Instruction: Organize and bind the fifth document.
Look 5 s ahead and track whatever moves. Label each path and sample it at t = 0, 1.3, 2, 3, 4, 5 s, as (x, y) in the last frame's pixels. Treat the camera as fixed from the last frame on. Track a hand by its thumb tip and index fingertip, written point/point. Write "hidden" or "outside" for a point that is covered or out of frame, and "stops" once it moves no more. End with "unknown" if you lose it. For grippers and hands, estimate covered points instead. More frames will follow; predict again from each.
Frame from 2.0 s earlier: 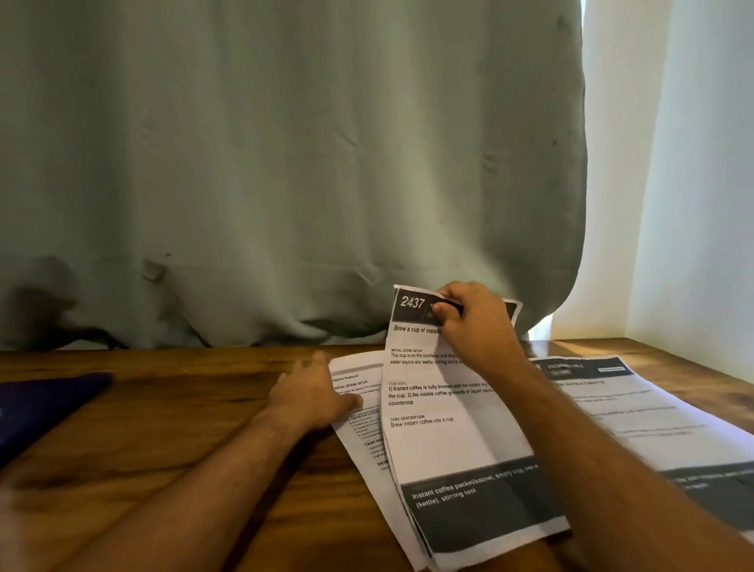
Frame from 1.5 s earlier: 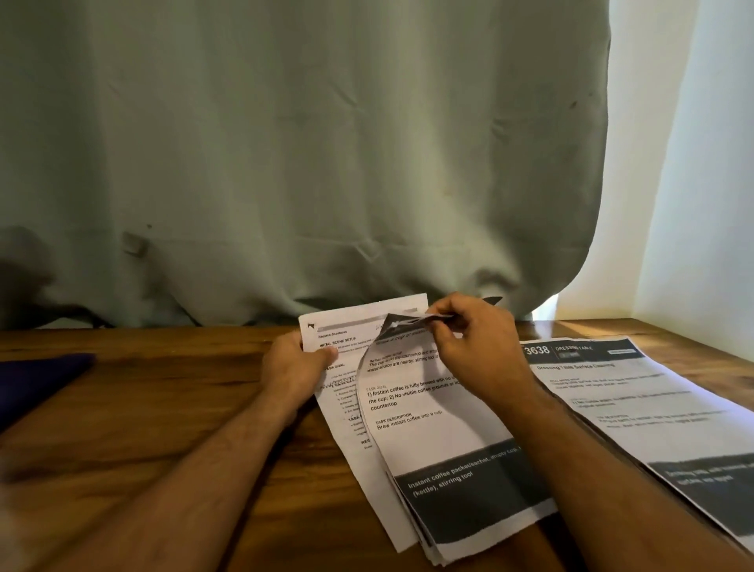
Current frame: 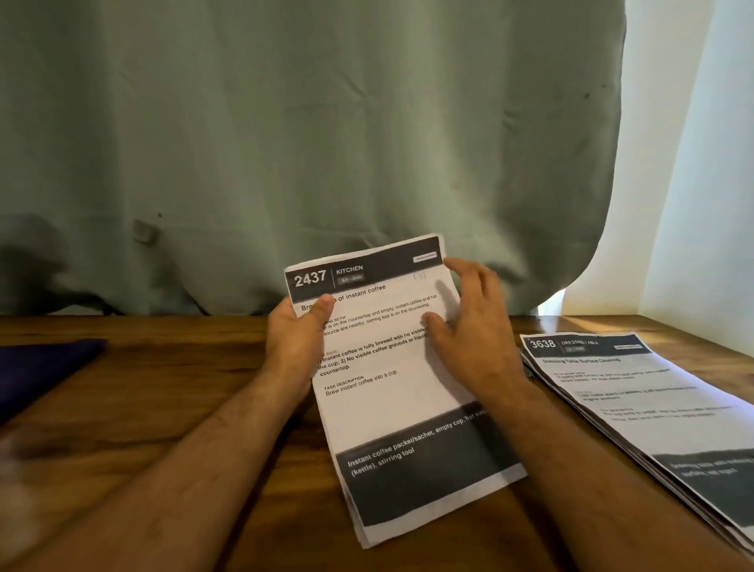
printed document headed 2437: (398, 383) (379, 293) (393, 301) (393, 277) (385, 321) (386, 422)
left hand: (326, 300)/(327, 297) (333, 301)/(337, 294) (344, 275)/(349, 277) (348, 282)/(353, 279) (344, 320)/(355, 312) (308, 321)/(323, 323)
right hand: (426, 314)/(449, 263) (424, 303)/(425, 284) (426, 277)/(445, 258) (424, 284)/(434, 273) (446, 286)/(439, 283) (440, 339)/(434, 342)

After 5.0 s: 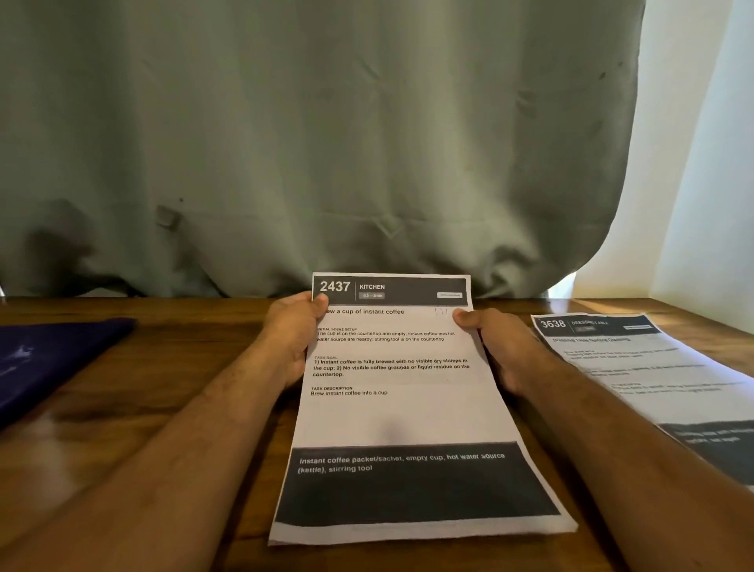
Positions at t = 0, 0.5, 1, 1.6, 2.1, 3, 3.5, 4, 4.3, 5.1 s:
printed document headed 2437: (401, 395) (411, 407) (411, 408) (414, 432) (412, 436) (416, 430) stops
small blue and metal stapler: hidden hidden hidden (506, 331) (501, 333) (408, 289) (389, 299) stops
left hand: (326, 300)/(341, 302) (327, 295)/(339, 296) (329, 299)/(343, 303) (347, 319)/(353, 325) (344, 321)/(355, 327) (353, 312)/(360, 319) (352, 310)/(358, 311) (354, 304)/(360, 303) (361, 306)/(367, 303) (371, 303)/(368, 300)
right hand: (452, 318)/(446, 321) (466, 297)/(463, 309) (474, 293)/(470, 305) (504, 339)/(508, 329) (497, 338)/(510, 334) (415, 290)/(397, 266) (389, 307)/(378, 272) (380, 313)/(374, 276) (372, 319)/(372, 279) (372, 311)/(375, 279)

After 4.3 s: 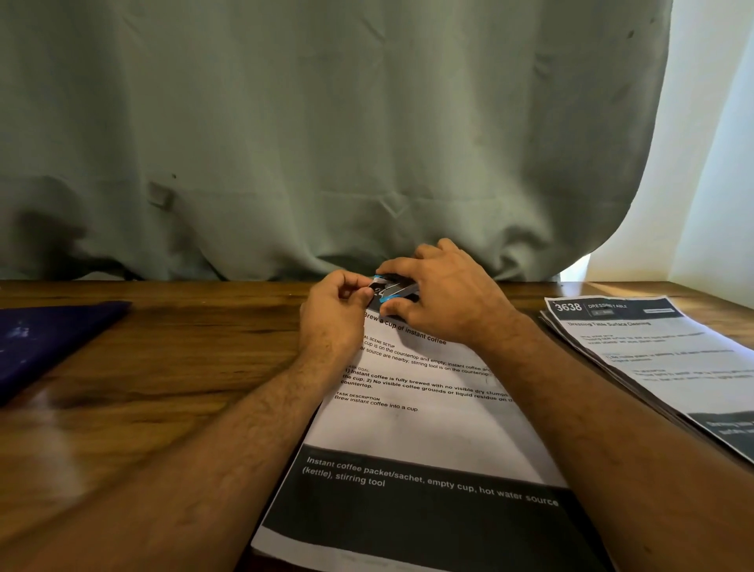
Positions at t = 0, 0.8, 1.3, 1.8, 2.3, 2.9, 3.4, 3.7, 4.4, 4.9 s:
printed document headed 2437: (422, 413) (424, 414) (424, 414) (423, 415) (421, 413) (416, 408) (414, 402) (413, 397) (417, 355) (437, 352)
small blue and metal stapler: (396, 289) (397, 284) (397, 284) (395, 284) (394, 283) (498, 299) (507, 313) (527, 332) stops
left hand: (365, 288)/(373, 285) (377, 285)/(373, 281) (380, 288)/(379, 283) (378, 287)/(376, 282) (372, 285)/(370, 278) (345, 289)/(348, 294) (337, 289)/(343, 293) (328, 285)/(336, 288) (338, 276)/(350, 294) (381, 318)/(381, 308)
right hand: (378, 301)/(377, 259) (378, 293)/(381, 259) (382, 288)/(380, 262) (386, 284)/(380, 260) (383, 292)/(378, 258) (490, 306)/(496, 293) (496, 327)/(506, 327) (494, 283)/(491, 290) (448, 319)/(433, 314) (484, 316)/(474, 318)

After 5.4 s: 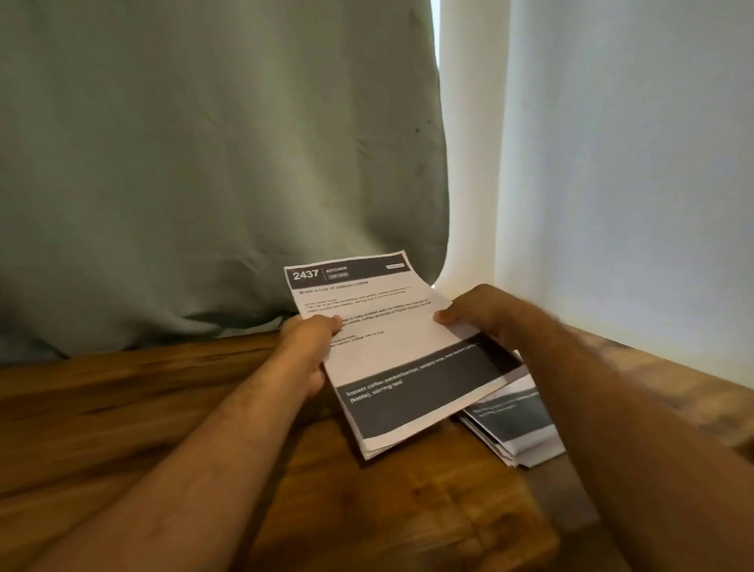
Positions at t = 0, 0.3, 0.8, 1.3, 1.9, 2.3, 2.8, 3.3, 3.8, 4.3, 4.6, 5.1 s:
printed document headed 2437: (383, 342) (475, 352) (496, 377) (494, 383) (495, 383) (491, 380) (410, 327) (258, 366) (268, 409) (264, 411) (263, 414) (242, 414)
stack of printed documents headed 3638: (507, 413) (507, 413) (507, 413) (507, 413) (524, 398) (510, 397) (427, 347) (246, 391) (252, 422) (255, 425) (258, 427) (244, 425)
left hand: (342, 325)/(340, 318) (427, 349)/(430, 333) (440, 367)/(436, 357) (433, 369)/(420, 358) (443, 353)/(440, 352) (451, 363)/(441, 353) (363, 321)/(365, 304) (202, 378)/(217, 365) (211, 370)/(211, 368) (195, 380)/(189, 382) (203, 383)/(194, 372) (113, 362)/(84, 341)
right hand: (431, 315)/(447, 316) (514, 319)/(528, 313) (532, 355)/(539, 343) (519, 352)/(545, 352) (519, 365)/(545, 358) (512, 364)/(540, 360) (453, 318)/(454, 323) (312, 349)/(321, 354) (323, 373)/(332, 367) (322, 364)/(331, 362) (312, 366)/(316, 353) (212, 353)/(214, 329)

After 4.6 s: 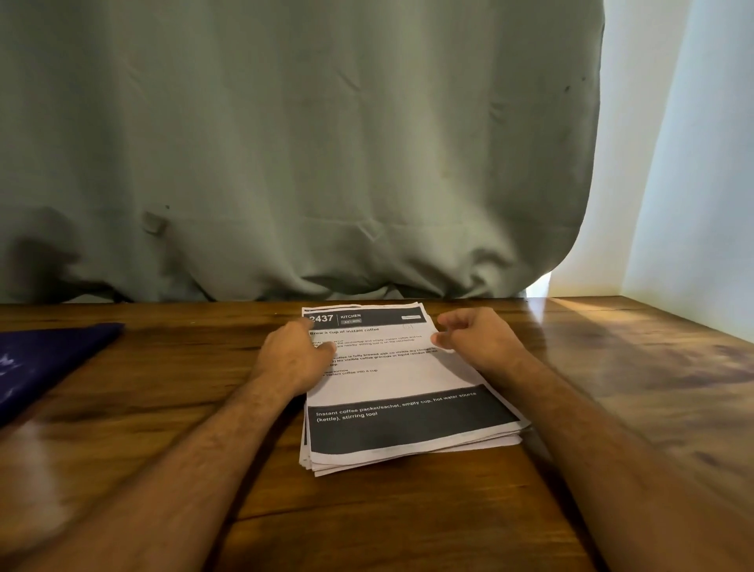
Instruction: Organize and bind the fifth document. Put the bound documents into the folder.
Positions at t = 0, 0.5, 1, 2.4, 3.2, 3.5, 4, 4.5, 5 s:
purple plastic snap folder: (39, 361) (39, 361) outside (101, 444) (118, 444) (120, 442) (120, 440) (120, 413) (120, 413)
left hand: (331, 339)/(322, 328) (268, 309)/(243, 287) outside (165, 385)/(179, 381) (192, 405)/(192, 359) (219, 384)/(189, 365) (245, 395)/(264, 374) (239, 273)/(260, 273) (311, 321)/(320, 299)
right hand: (431, 339)/(434, 327) (349, 312)/(349, 290) outside/(16, 368) (199, 394)/(236, 378) (202, 378)/(218, 360) (285, 340)/(295, 348) (313, 344)/(348, 349) (343, 367)/(363, 354) (351, 349)/(366, 338)

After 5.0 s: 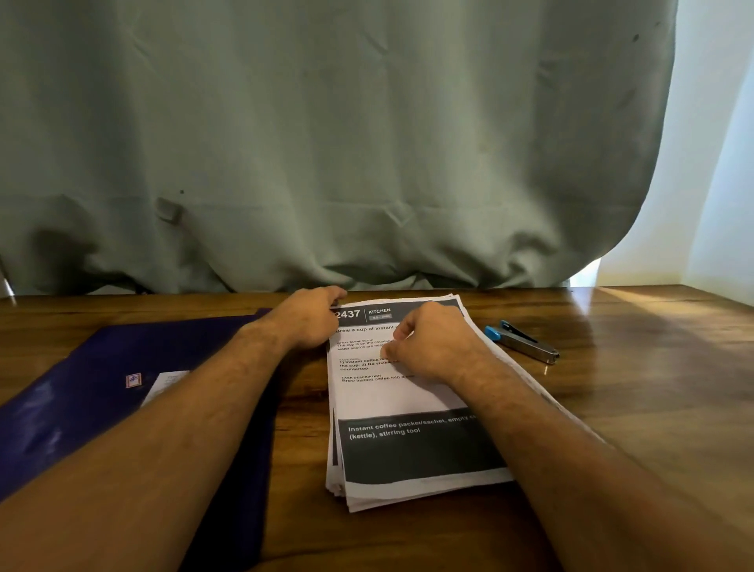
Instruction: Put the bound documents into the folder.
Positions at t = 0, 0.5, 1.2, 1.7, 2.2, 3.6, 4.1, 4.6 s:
printed document headed 2437: (424, 387) (419, 381) (411, 354) (390, 324) (357, 318) (263, 250) (260, 326) (316, 341)
purple plastic snap folder: (130, 413) (130, 413) (130, 413) (130, 413) (130, 413) (121, 448) (110, 442) (98, 436)
left hand: (335, 315)/(345, 291) (356, 303)/(354, 295) (318, 257)/(322, 253) (297, 245)/(294, 246) (307, 303)/(315, 292) (317, 369)/(318, 350) unknown
right hand: (380, 347)/(397, 335) (386, 348)/(396, 338) (450, 277)/(479, 235) (455, 290)/(450, 289) (422, 303)/(409, 289) (354, 288)/(350, 273) (340, 330)/(334, 315) (391, 331)/(382, 319)

